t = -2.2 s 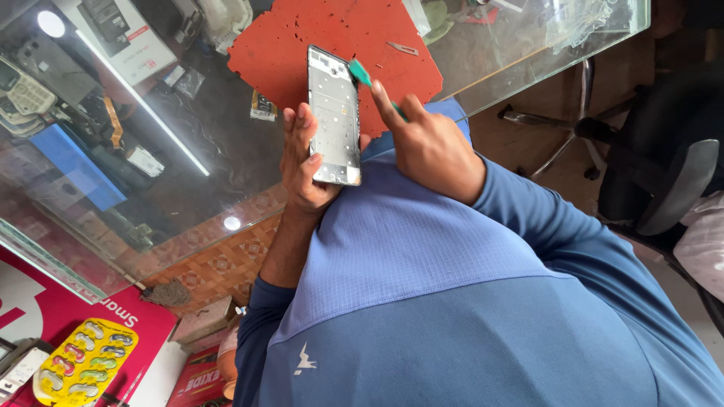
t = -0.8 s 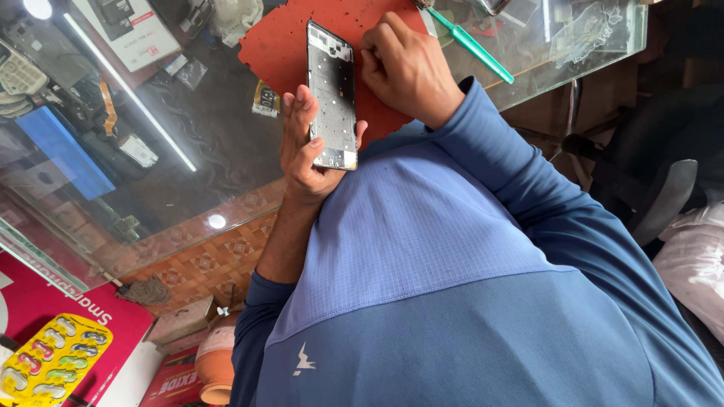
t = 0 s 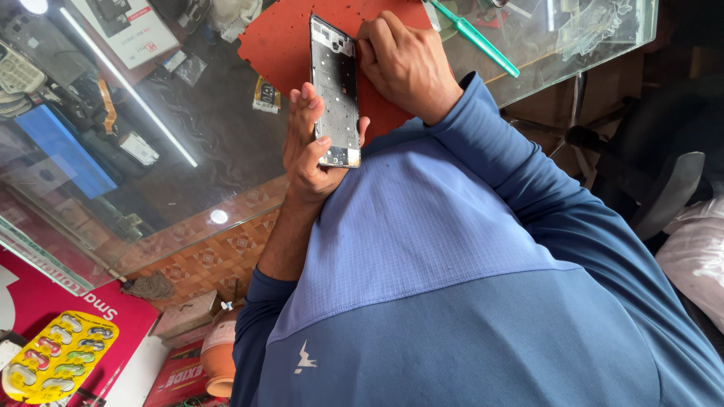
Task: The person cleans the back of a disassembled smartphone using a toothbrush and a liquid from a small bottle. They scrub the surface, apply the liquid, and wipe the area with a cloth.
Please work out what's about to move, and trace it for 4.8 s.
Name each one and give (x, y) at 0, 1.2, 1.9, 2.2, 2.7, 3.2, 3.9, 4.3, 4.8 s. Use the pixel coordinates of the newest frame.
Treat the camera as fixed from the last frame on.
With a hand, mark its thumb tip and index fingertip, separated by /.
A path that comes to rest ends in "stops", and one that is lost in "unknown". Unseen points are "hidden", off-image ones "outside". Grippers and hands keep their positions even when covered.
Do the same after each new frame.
disassembled smartphone: (336, 93) (334, 90) (333, 89) (330, 89) (335, 88) (336, 84) (326, 80) (319, 81) (318, 78)
green toothbrush: (473, 35) (473, 35) (473, 35) (474, 20) outside (404, 94) (395, 43) (399, 48) (415, 60)
left hand: (369, 124)/(325, 136) (369, 122)/(326, 136) (369, 121)/(325, 133) (367, 121)/(319, 132) (370, 120)/(323, 130) (371, 117)/(329, 127) (364, 111)/(308, 115) (354, 107)/(286, 103) (354, 106)/(286, 99)
right hand: (365, 47)/(368, 42) (367, 46)/(368, 40) (377, 48)/(377, 42) (452, 9)/outside (473, 18)/outside (410, 107)/(379, 57) (402, 62)/(364, 22) (405, 61)/(363, 27) (413, 73)/(375, 30)

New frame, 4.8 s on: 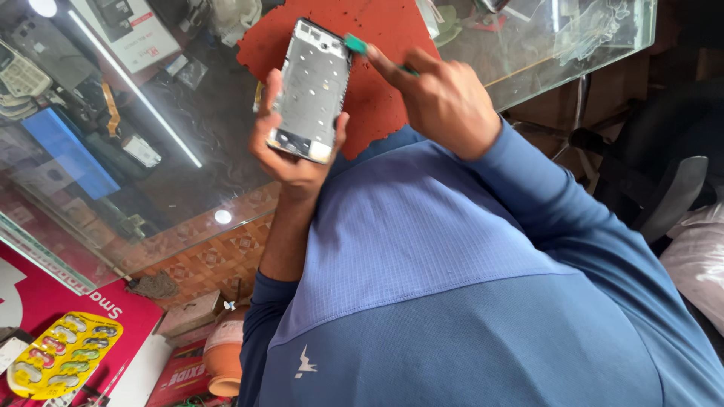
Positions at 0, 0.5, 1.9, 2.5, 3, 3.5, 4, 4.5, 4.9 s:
disassembled smartphone: (310, 92) (334, 93) (337, 68) (314, 61) (297, 44) (301, 59) (308, 67) (347, 62) (351, 58)
green toothbrush: (405, 71) (408, 112) (402, 68) (429, 117) (430, 90) (418, 79) (390, 74) (379, 36) (408, 43)
left hand: (346, 117)/(278, 113) (371, 122)/(335, 136) (328, 59)/(274, 17) (308, 60)/(242, 41) (293, 67)/(246, 77) (301, 83)/(224, 69) (292, 97)/(257, 87) (342, 46)/(316, 28) (343, 41)/(321, 30)
right hand: (404, 84)/(365, 44) (409, 113)/(375, 76) (399, 85)/(365, 43) (428, 124)/(403, 95) (432, 97)/(409, 53) (419, 92)/(392, 49) (389, 85)/(369, 35) (378, 43)/outside (405, 63)/(374, 21)

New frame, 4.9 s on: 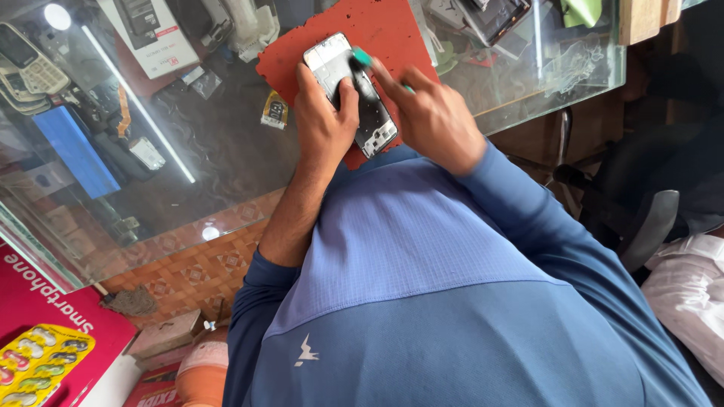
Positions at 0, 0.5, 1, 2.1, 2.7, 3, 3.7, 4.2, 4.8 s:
disassembled smartphone: (352, 95) (347, 91) (346, 92) (334, 75) (346, 82) (352, 89) stops
green toothbrush: (405, 88) (415, 99) (436, 138) (452, 127) (409, 143) (353, 84) (366, 78) (392, 71) (402, 96)
left hand: (346, 80)/(327, 68) (343, 76)/(325, 67) (339, 74)/(323, 63) (327, 68)/(299, 38) (341, 66)/(319, 44) (350, 68)/(328, 49) (350, 72)/(330, 37) (353, 68)/(333, 54) (352, 69)/(333, 50)
right hand: (401, 105)/(377, 67) (415, 117)/(382, 77) (428, 155)/(398, 116) (438, 153)/(415, 111) (421, 143)/(387, 107) (386, 75)/(358, 30) (385, 78)/(359, 33) (389, 74)/(361, 32) (409, 95)/(382, 53)

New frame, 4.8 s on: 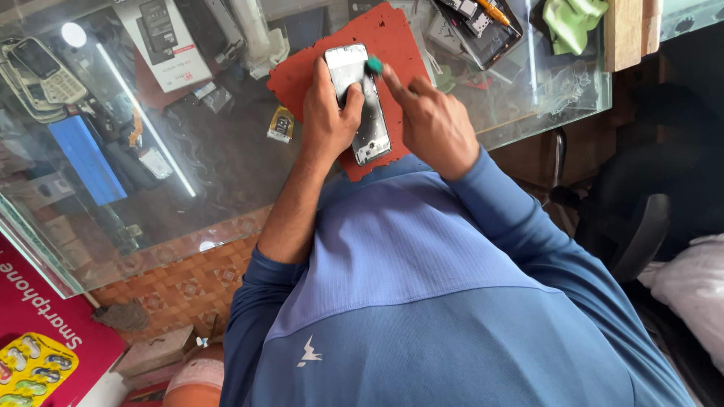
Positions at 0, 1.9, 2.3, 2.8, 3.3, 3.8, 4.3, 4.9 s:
disassembled smartphone: (359, 104) (336, 141) (371, 180) (370, 192) (371, 193) (371, 190) (374, 190) (377, 192)
green toothbrush: (411, 96) (456, 76) stops
light green cloth: (572, 23) (591, 30) (461, 134) (390, 154) (395, 148) (435, 149) (390, 146) (401, 160)
left hand: (356, 81)/(339, 63) (316, 105)/(361, 83) (356, 143)/(370, 121) (355, 162)/(364, 153) (352, 166)/(362, 161) (351, 167)/(363, 160) (360, 163)/(374, 147) (366, 169)/(376, 162)
right hand: (410, 106)/(386, 66) (578, 23)/(599, 13) (439, 118)/(455, 112) (386, 161)/(377, 136) (390, 158)/(383, 144) (419, 142)/(431, 132) (395, 146)/(393, 141) (386, 153)/(393, 144)

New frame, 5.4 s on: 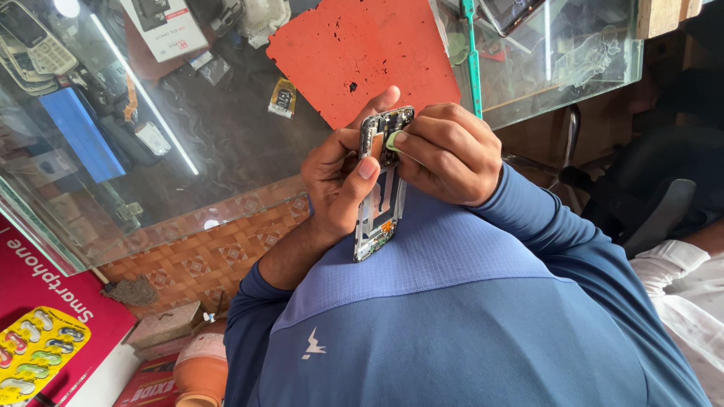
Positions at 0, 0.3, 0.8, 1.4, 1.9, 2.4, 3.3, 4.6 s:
disassembled smartphone: (382, 183) (381, 184) (380, 184) (384, 183) (381, 182) (381, 181) (380, 182) (380, 169)
light green cloth: (396, 141) (396, 144) (416, 153) (397, 156) (402, 159) (391, 156) (392, 159) (419, 144)
left hand: (369, 160)/(380, 151) (368, 160)/(376, 156) (367, 159)/(378, 153) (368, 160)/(384, 153) (364, 157)/(381, 148) (361, 150)/(379, 145) (363, 151)/(377, 153) (355, 143)/(373, 133)
right hand: (396, 138)/(402, 135) (395, 141)/(401, 137) (405, 138)/(411, 132) (400, 149)/(401, 146) (396, 151)/(401, 146) (394, 153)/(395, 152) (392, 155)/(393, 154) (410, 126)/(411, 125)

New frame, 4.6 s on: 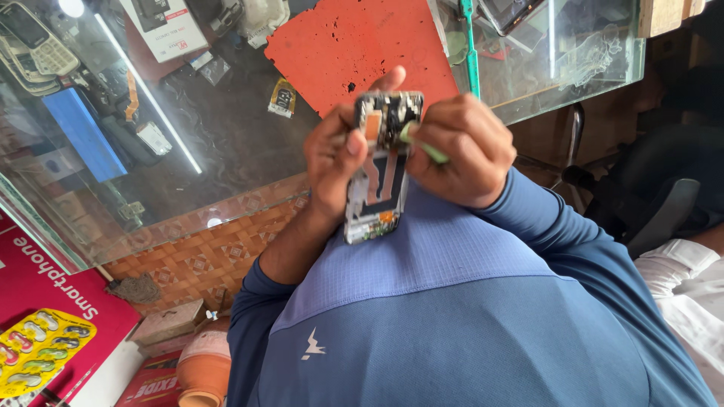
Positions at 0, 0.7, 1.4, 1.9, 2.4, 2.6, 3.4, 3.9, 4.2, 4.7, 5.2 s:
disassembled smartphone: (381, 167) (375, 120) (374, 117) (370, 113) (374, 117) stops
light green cloth: (421, 142) (383, 74) (380, 77) (380, 84) (404, 92) (382, 86) (380, 83) (394, 96) (377, 92) (385, 96) (393, 83)
left hand: (356, 141)/(375, 131) (339, 85)/(361, 54) (340, 90)/(356, 55) (344, 87)/(356, 57) stops
right hand: (411, 125)/(413, 123) (402, 96)/(384, 70) (393, 103)/(380, 74) (386, 102)/(378, 78) (395, 88)/(391, 73) (389, 102)/(380, 78) (385, 103)/(377, 78) (396, 97)/(387, 82) (385, 105)/(374, 85) (392, 101)/(385, 84) (394, 97)/(378, 72)

